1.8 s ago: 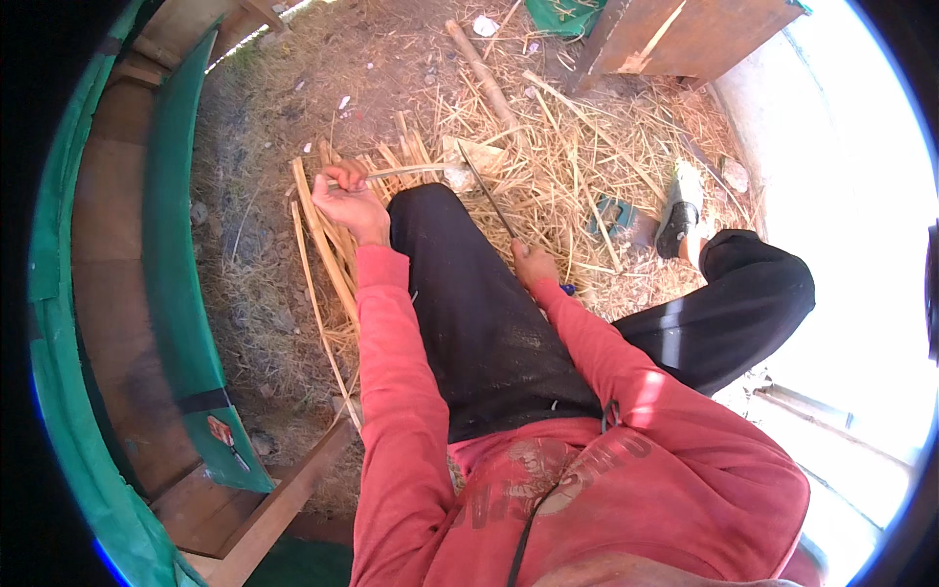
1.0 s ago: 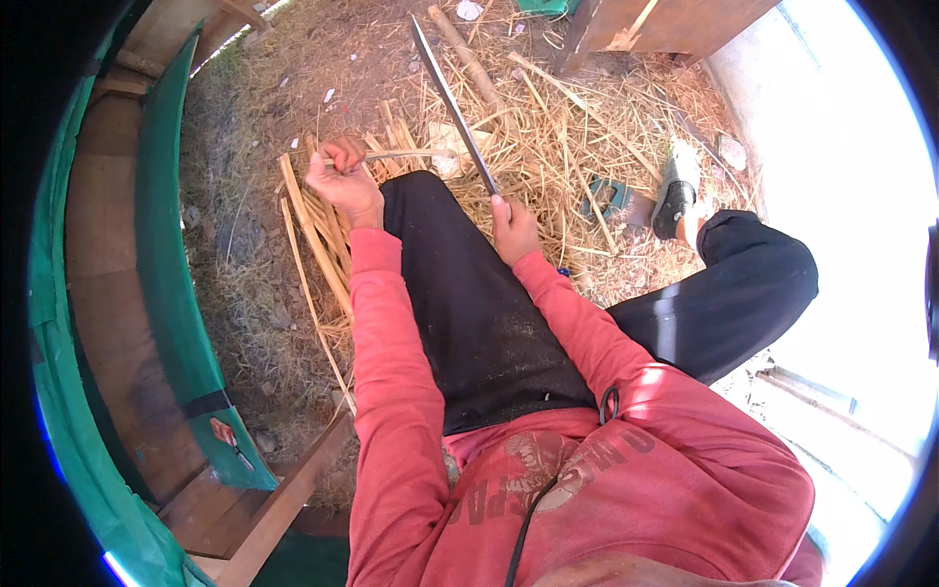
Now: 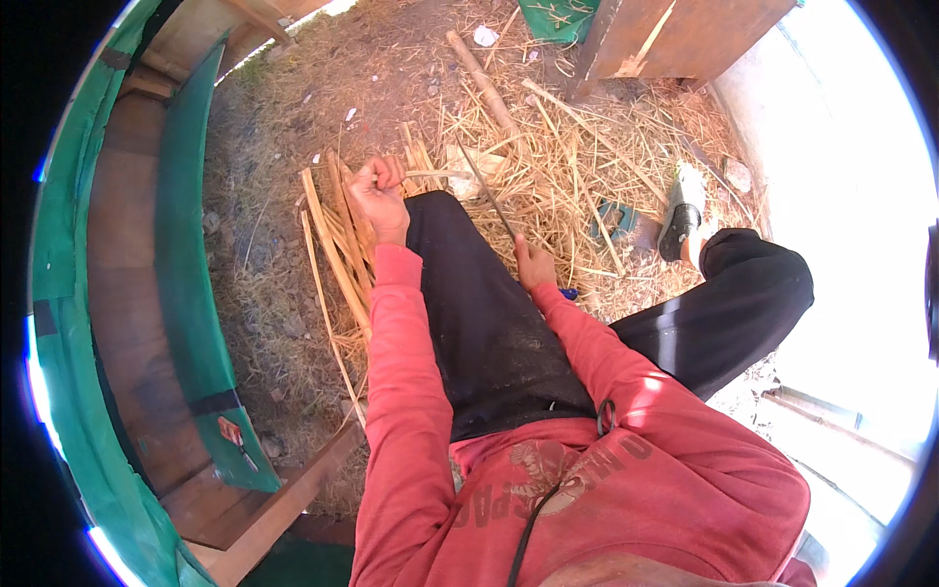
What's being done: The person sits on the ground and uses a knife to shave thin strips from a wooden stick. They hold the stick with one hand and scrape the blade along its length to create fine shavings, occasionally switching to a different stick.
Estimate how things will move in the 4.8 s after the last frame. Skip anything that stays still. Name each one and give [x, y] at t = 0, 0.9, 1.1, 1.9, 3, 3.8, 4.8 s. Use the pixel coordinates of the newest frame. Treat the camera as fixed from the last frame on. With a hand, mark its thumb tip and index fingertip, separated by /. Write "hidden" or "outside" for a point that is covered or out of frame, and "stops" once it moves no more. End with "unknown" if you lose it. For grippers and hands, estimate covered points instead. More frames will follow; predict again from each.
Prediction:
long knife: [496, 207] [493, 213] [487, 192] [488, 202] [484, 199] [459, 155] [486, 216]
thin wooden stick: [414, 173] [409, 189] [405, 190] [412, 186] [405, 188] [401, 190] [409, 177]
left hand: [361, 169]/[377, 187] [348, 199]/[365, 213] [356, 195]/[370, 211] [350, 199]/[364, 213] [335, 207]/[353, 220] [336, 206]/[353, 216] [332, 182]/[357, 200]
right hand: [519, 239]/[521, 254] [512, 236]/[527, 253] [513, 227]/[523, 247] [508, 233]/[518, 252] [508, 235]/[518, 260] [494, 220]/[497, 241] [507, 244]/[517, 268]

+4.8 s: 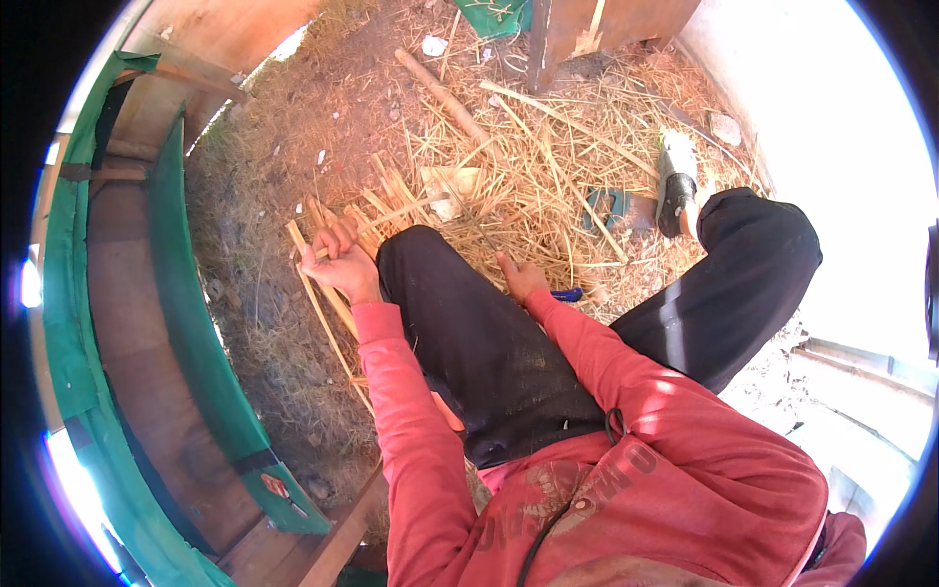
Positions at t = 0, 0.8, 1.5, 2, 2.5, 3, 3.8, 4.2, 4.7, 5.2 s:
long knife: [475, 230] [446, 187] [444, 205] [441, 195] [449, 176] [444, 176] [435, 177] [481, 233] [491, 190] [481, 226]
thin wooden stick: [380, 220] [386, 224] [371, 237] [378, 232] [386, 230] [385, 231] [385, 220] [380, 228] [393, 204] [383, 196]
left hand: [305, 246]/[335, 255] [317, 254]/[338, 264] [288, 280]/[311, 285] [307, 263]/[330, 271] [315, 263]/[337, 272] [310, 267]/[335, 275] [311, 243]/[340, 252] [303, 258]/[338, 264] [324, 201]/[359, 217] [317, 201]/[347, 217]
right hand: [501, 256]/[519, 276] [486, 244]/[491, 270] [482, 249]/[492, 272] [480, 245]/[493, 267] [484, 234]/[489, 259] [481, 237]/[487, 260] [475, 238]/[482, 265] [499, 265]/[516, 287] [506, 256]/[513, 259] [491, 266]/[508, 261]

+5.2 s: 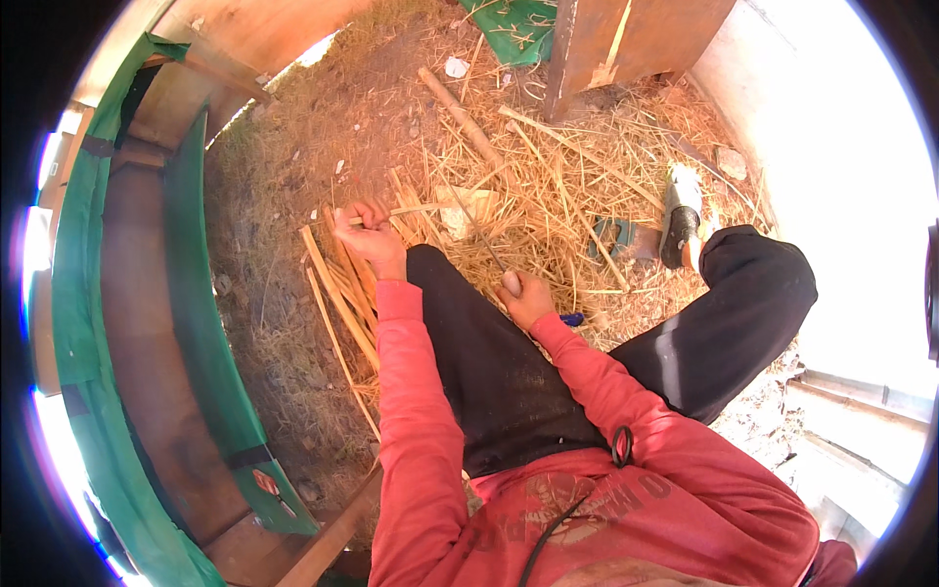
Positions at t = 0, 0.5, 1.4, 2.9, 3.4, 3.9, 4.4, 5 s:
long knife: [490, 248] [474, 201] [502, 253] [462, 211] [463, 202] [467, 209] [472, 233] [469, 206]
thin wooden stick: [401, 211] [403, 225] [392, 239] [396, 233] [404, 222] [389, 237] [390, 231] [396, 228]
left hand: [337, 209]/[365, 228] [337, 239]/[366, 251] [326, 259]/[352, 269] [325, 251]/[353, 261] [336, 231]/[358, 245] [314, 260]/[337, 270] [320, 248]/[344, 258] [319, 243]/[346, 256]
right hand: [497, 287]/[513, 283] [497, 273]/[512, 272] [521, 287]/[528, 284] [492, 284]/[500, 278] [487, 276]/[496, 278] stops

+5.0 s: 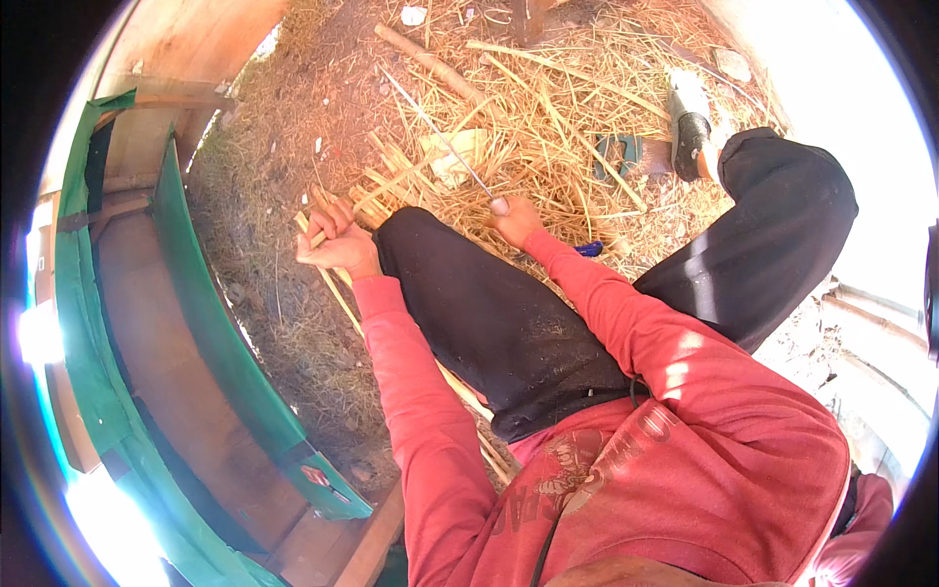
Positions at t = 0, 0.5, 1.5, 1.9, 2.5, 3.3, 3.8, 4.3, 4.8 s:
long knife: [453, 151] [479, 180] [440, 166] [443, 166] [462, 166] [482, 178] [428, 173] [477, 180] [484, 173]
thin wooden stick: [373, 195] [375, 181] [357, 210] [357, 213] [365, 199] [364, 199] [366, 211] [370, 182] [380, 174]
left hand: [295, 235]/[328, 239] [293, 217]/[327, 218] [293, 253]/[325, 240] [295, 245]/[328, 235] [292, 232]/[329, 228] [283, 234]/[315, 236] [290, 275]/[324, 254] [288, 212]/[328, 213] [317, 204]/[326, 181]
right hand: [490, 220]/[499, 219] [508, 218]/[518, 220] [491, 204]/[500, 194] [490, 208]/[494, 202] [509, 210]/[518, 204] [499, 220]/[505, 215] [477, 223]/[487, 220] [496, 218]/[507, 215] [497, 213]/[510, 209]

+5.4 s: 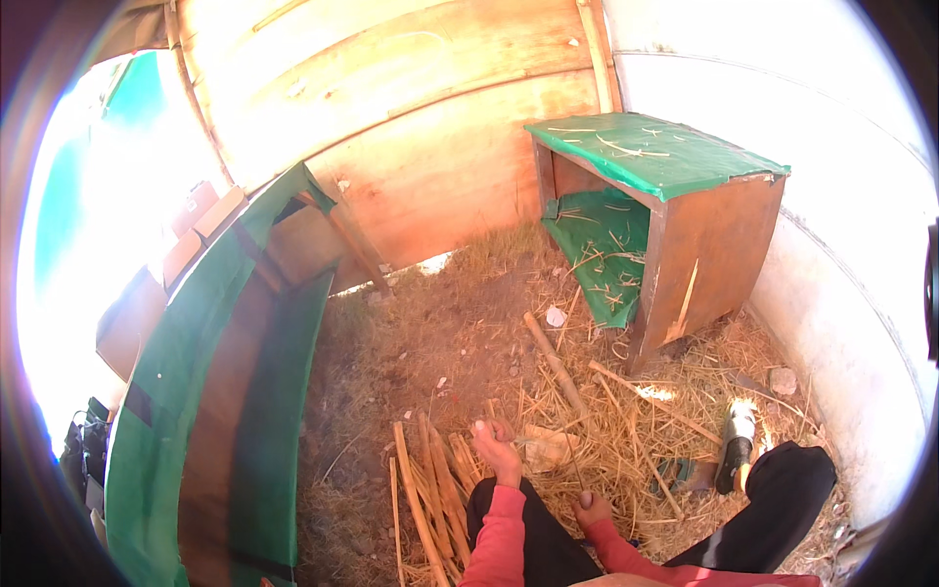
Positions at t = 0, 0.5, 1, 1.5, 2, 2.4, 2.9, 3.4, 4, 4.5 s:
long knife: [574, 465] [573, 488] [581, 488] [585, 482] [578, 448] [562, 456] [568, 473] [560, 453] [563, 493] [563, 494]
thin wooden stick: [521, 442] [512, 442] [509, 447] [513, 447] [506, 452] [509, 448] [510, 450] [511, 444] [489, 455] [492, 455]
left hand: [476, 423]/[495, 442] [464, 417]/[478, 440] [463, 430]/[476, 448] [466, 439]/[476, 455] [454, 441]/[468, 456] [473, 427]/[484, 444] [463, 433]/[471, 449] [472, 429]/[476, 445] [432, 448]/[446, 462] [437, 448]/[452, 461]
right hand: [573, 504]/[585, 501] [575, 521]/[586, 519] [580, 518]/[585, 525] [582, 522]/[592, 529] [581, 508]/[591, 506] [574, 511]/[585, 510] [574, 516]/[587, 517] [572, 514]/[581, 512] [574, 529]/[582, 526] [578, 525]/[585, 526]

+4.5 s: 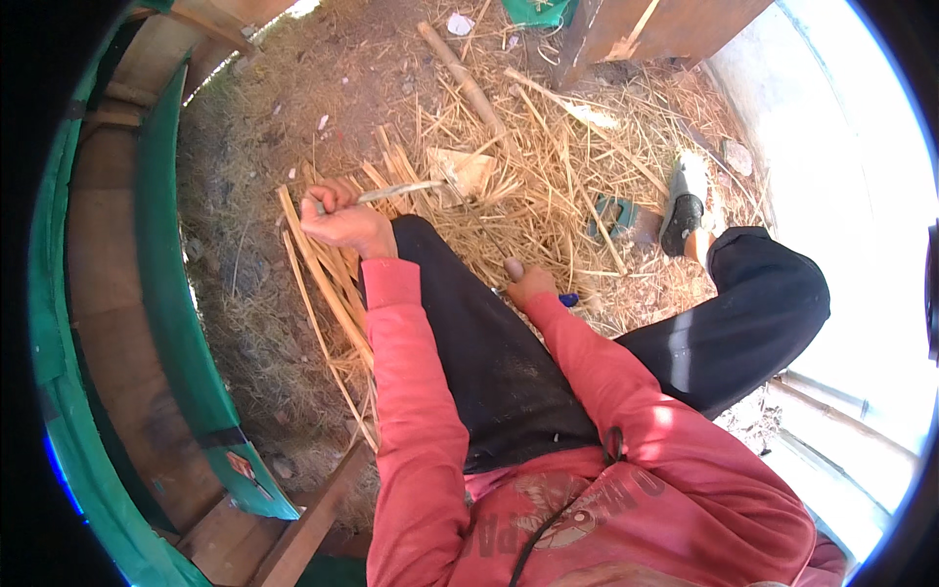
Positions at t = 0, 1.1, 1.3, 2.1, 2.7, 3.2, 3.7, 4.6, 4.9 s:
long knife: [486, 235] [497, 228] [471, 186] [479, 223] [491, 229] [480, 237] [480, 235] [428, 198] [476, 230]
left hand: [302, 204]/[328, 216] [308, 201]/[333, 213] [318, 190]/[343, 203] [305, 191]/[331, 206] [296, 206]/[322, 219] [301, 198]/[325, 213] [293, 209]/[319, 223] [304, 199]/[325, 215] [296, 211]/[321, 225]
right hand: [508, 275]/[517, 275] [519, 281]/[528, 273] [498, 262]/[510, 261] [501, 276]/[511, 277] [506, 279]/[517, 276] [498, 285]/[505, 274] [499, 283]/[498, 267] [481, 270]/[487, 267] [494, 283]/[505, 281]

